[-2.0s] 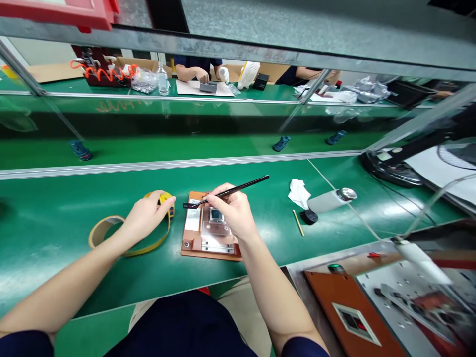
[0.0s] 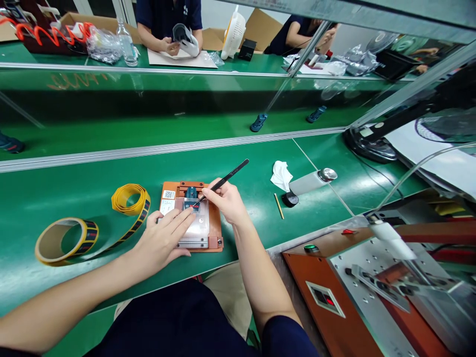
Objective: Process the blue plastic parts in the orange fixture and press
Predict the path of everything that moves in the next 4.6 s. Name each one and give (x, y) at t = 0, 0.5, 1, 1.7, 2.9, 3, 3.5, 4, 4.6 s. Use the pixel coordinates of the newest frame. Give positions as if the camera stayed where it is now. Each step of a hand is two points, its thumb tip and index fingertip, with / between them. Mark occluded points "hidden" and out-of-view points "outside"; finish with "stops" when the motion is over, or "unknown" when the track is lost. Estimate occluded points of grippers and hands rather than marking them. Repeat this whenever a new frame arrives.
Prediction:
black tweezers: (223, 180) (263, 181) (244, 205) (248, 208) stops
blue plastic housing: (191, 199) (191, 199) (191, 199) (191, 201) (201, 200) (201, 201) (193, 207) (191, 202) (223, 201)
clear hinged fixture lid: (193, 221) (191, 218) (190, 273) stops
left hand: (189, 245)/(196, 215) (193, 224)/(187, 189) (183, 303)/(193, 291) (186, 272)/(198, 265) (204, 190)/(206, 177) (203, 192)/(206, 178) (201, 186)/(194, 196) (198, 184)/(191, 194) (216, 202)/(218, 189)
right hand: (202, 190)/(207, 191) (246, 184)/(245, 186) (237, 211)/(239, 199) (199, 213)/(188, 209) (204, 210)/(209, 209) (203, 207)/(212, 210) (204, 199)/(191, 213) (190, 212)/(190, 206) (212, 217)/(228, 192)

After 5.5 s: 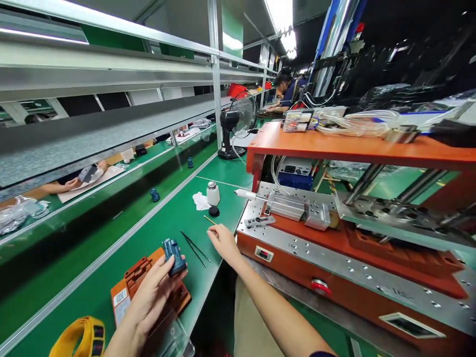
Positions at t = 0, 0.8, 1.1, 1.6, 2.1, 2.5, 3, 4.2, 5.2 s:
blue plastic housing: (174, 257) (234, 263) (235, 264) (243, 277) (235, 265) stops
left hand: (177, 258)/(178, 253) (241, 278)/(242, 259) (239, 280)/(241, 258) (245, 295)/(249, 270) (237, 280)/(241, 259) (237, 283)/(241, 261) (236, 285)/(242, 262) (235, 284)/(242, 262) (241, 290)/(242, 264)
right hand: (207, 233)/(207, 233) (214, 237)/(211, 242) stops

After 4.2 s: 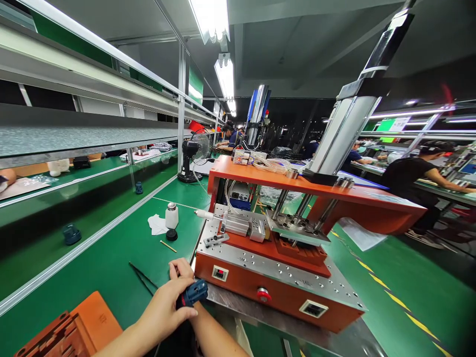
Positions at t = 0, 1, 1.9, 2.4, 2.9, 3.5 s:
blue plastic housing: (193, 294) (195, 293) (189, 292) (189, 284) (238, 275) (303, 238)
blue plastic housing: hidden hidden hidden (302, 239) (297, 239) (394, 289)
left hand: (193, 314)/(200, 285) (199, 319)/(200, 288) (192, 305)/(193, 282) (188, 301)/(191, 276) (236, 287)/(243, 264) (300, 244)/(301, 238)

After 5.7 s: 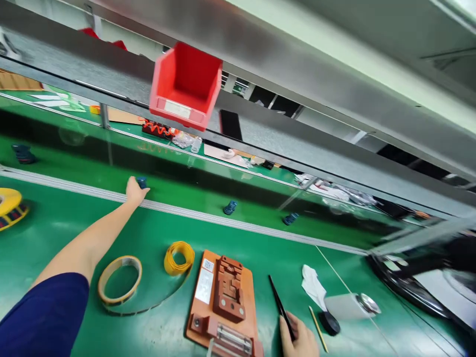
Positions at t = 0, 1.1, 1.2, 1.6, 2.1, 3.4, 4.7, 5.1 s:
black tweezers: hidden (323, 309) (323, 309) (323, 309) (305, 315) (300, 310) (307, 283) (322, 290)
yellow label strip roll: (164, 283) (164, 283) (164, 283) (164, 283) (164, 283) (164, 276) (164, 315) (164, 283)
blue plastic housing: (141, 183) (155, 189) stops
blue plastic housing: (231, 207) (250, 256) (246, 265) (232, 279) stops
clear hinged fixture lid: (227, 352) (227, 352) (227, 352) (227, 352) (251, 319) (230, 307) stops
small black logo sticker: hidden hidden hidden hidden hidden hidden (204, 269) (239, 280)
left hand: (149, 187)/(138, 176) (266, 250)/(257, 253) (261, 254)/(251, 254) (212, 306)/(209, 302) (235, 305)/(239, 295) (181, 255)/(189, 244) (199, 267)/(189, 265) (200, 252)/(183, 248)

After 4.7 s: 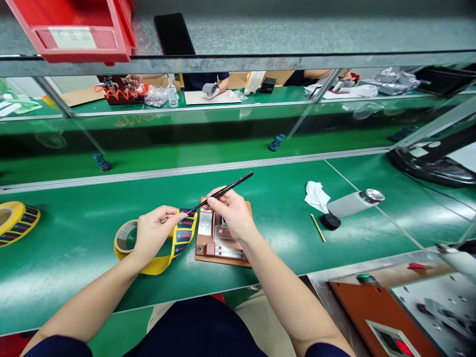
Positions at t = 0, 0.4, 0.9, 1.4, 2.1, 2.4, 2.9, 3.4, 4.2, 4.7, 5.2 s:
black tweezers: (222, 192) (268, 195) (266, 192) (260, 191) (261, 191) (260, 191) (258, 190) (258, 191) (298, 202) (290, 231) (290, 231)
yellow label strip roll: (165, 253) (172, 233) (177, 224) stops
clear hinged fixture lid: (229, 238) (229, 238) (229, 238) (229, 235) (229, 234) (229, 234) (229, 234) (229, 234) (230, 234) (230, 283) (233, 282)
small black logo sticker: (186, 213) (223, 212) (230, 218) (230, 219) (230, 219) (230, 218) (230, 219) (229, 219) (229, 221) (229, 221) hidden
left hand: (184, 213)/(179, 214) (194, 202)/(181, 203) (208, 220)/(205, 210) (225, 267)/(235, 248) (224, 265)/(234, 249) (225, 264)/(233, 248) (224, 263)/(235, 248) (229, 260)/(236, 239) (235, 245)/(231, 208) (226, 314)/(236, 307) (225, 290)/(243, 282)
right hand: (208, 198)/(210, 196) (243, 199)/(244, 199) (246, 200)/(246, 201) (243, 200)/(243, 201) (243, 200)/(243, 200) (243, 199)/(244, 199) (241, 200)/(242, 201) (242, 201)/(243, 202) (282, 205)/(281, 203) (262, 229)/(257, 215) (237, 223)/(226, 219)

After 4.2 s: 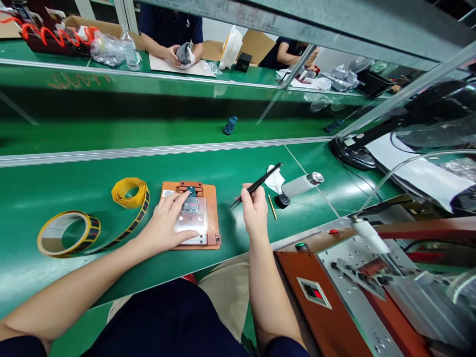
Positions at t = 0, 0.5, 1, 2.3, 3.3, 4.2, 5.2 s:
black tweezers: (255, 185) (243, 208) stops
blue plastic housing: (191, 200) (191, 200) (191, 200) (210, 195) (195, 196) (238, 218) (309, 308)
clear hinged fixture lid: (191, 219) (188, 268) (191, 266) (186, 270) (186, 270) (186, 270) hidden
left hand: (196, 230)/(192, 192) (182, 298)/(191, 291) (182, 275)/(200, 266) (208, 186)/(211, 171) (204, 179)/(198, 187) (253, 238)/(241, 196) (305, 332)/(325, 305)
right hand: (243, 188)/(242, 186) (223, 212)/(220, 199) (199, 207)/(189, 204) (210, 204)/(211, 205) (189, 209)/(195, 196) (236, 239)/(248, 212) outside

